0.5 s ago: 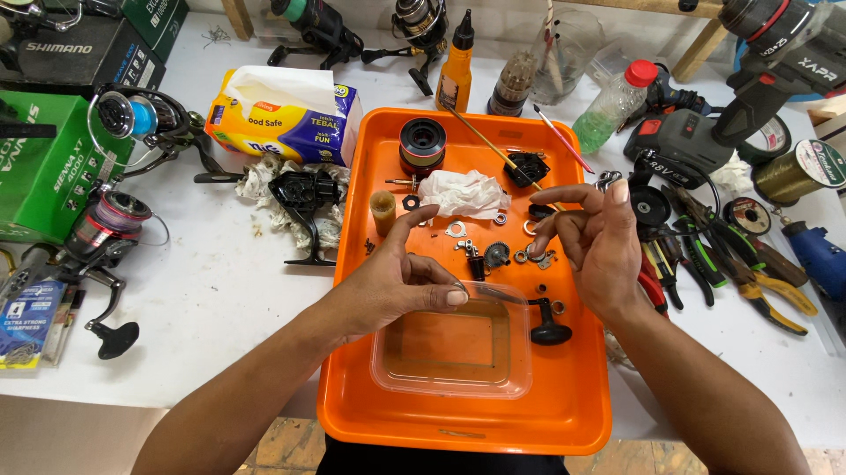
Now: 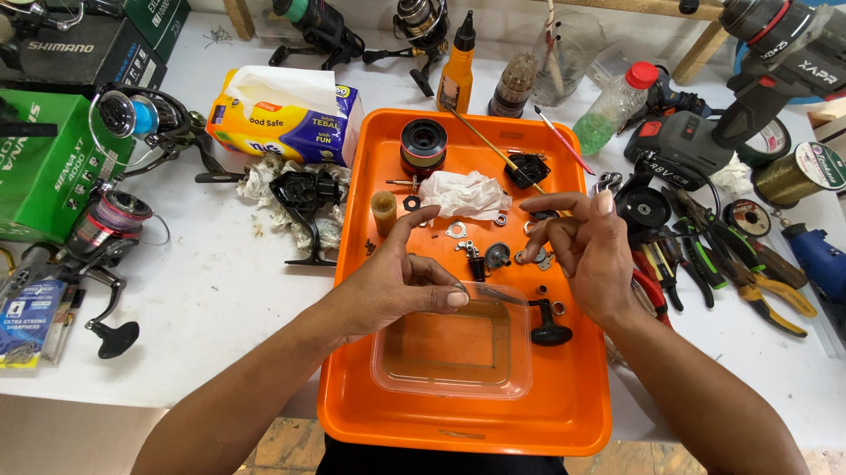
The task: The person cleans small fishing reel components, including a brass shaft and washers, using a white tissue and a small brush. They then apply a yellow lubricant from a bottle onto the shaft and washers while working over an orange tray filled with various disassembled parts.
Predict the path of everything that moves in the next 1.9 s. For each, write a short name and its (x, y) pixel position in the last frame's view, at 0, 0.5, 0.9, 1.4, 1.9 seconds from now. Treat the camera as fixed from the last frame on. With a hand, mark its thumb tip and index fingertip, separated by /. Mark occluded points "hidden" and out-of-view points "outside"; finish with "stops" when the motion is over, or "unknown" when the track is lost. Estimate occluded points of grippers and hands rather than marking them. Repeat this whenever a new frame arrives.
small metal bearing: (461, 289) (462, 289) (463, 292) (482, 270) (524, 225)
left hand: (462, 308)/(442, 216) (463, 309)/(443, 216) (467, 309)/(447, 219) (457, 283)/(445, 220) (328, 198)/(312, 150)
right hand: (614, 197)/(526, 202) (561, 211)/(512, 211) (468, 304)/(453, 281) (494, 274)/(492, 261) (529, 220)/(531, 204)

